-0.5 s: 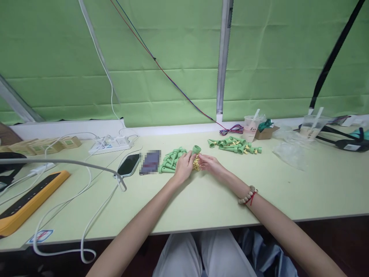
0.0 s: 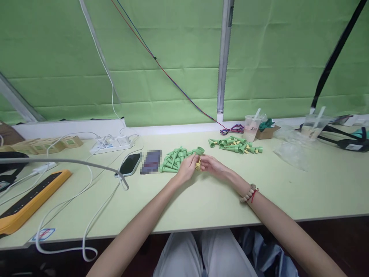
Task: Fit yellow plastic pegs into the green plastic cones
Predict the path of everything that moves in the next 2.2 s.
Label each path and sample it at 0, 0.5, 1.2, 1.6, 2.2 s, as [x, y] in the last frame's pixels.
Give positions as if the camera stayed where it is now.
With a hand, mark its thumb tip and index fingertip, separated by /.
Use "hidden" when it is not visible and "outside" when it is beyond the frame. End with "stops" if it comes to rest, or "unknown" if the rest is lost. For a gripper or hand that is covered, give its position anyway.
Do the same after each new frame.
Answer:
yellow plastic peg: [198, 165] [204, 159] [204, 159] [200, 158] hidden
left hand: [198, 156]/[198, 163] [199, 156]/[199, 166] [198, 156]/[197, 166] [195, 155]/[196, 164] [195, 156]/[196, 154]
right hand: [199, 158]/[204, 162] [198, 162]/[203, 167] [200, 160]/[202, 166] [201, 156]/[197, 161] [199, 158]/[201, 158]

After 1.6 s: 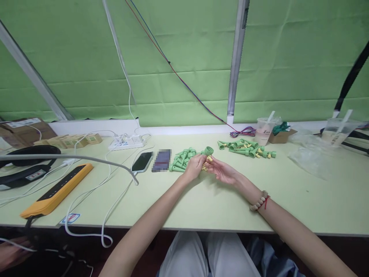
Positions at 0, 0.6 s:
left hand: [205, 156]/[205, 164] [205, 156]/[205, 155]

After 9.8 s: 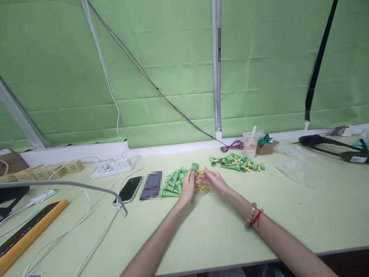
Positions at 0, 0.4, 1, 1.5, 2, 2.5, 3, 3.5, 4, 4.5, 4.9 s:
right hand: [201, 171]/[198, 175] [203, 173]/[202, 174] [203, 173]/[203, 175] [204, 180]/[209, 179] [204, 175]/[201, 178] [203, 175]/[202, 177] [203, 175]/[208, 176] [205, 175]/[204, 175] [206, 174]/[207, 174] [202, 180]/[209, 181] [202, 175]/[199, 183]

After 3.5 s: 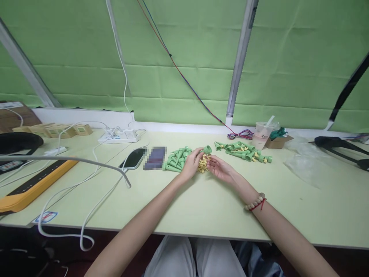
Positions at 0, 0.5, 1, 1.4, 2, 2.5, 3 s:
green plastic cone: [206, 151] [208, 151] [209, 154] [205, 151] [206, 150] [205, 149] [187, 144]
left hand: [202, 153]/[206, 150] [204, 154]/[207, 149] [205, 157]/[206, 157] [200, 153]/[203, 159] [202, 153]/[204, 156] [201, 152]/[204, 153] [189, 145]/[188, 146]
right hand: [209, 156]/[208, 156] [211, 155]/[211, 155] [205, 160]/[212, 162] [206, 156]/[202, 162] [207, 159]/[206, 160] [206, 154]/[204, 157] [211, 160]/[210, 159]

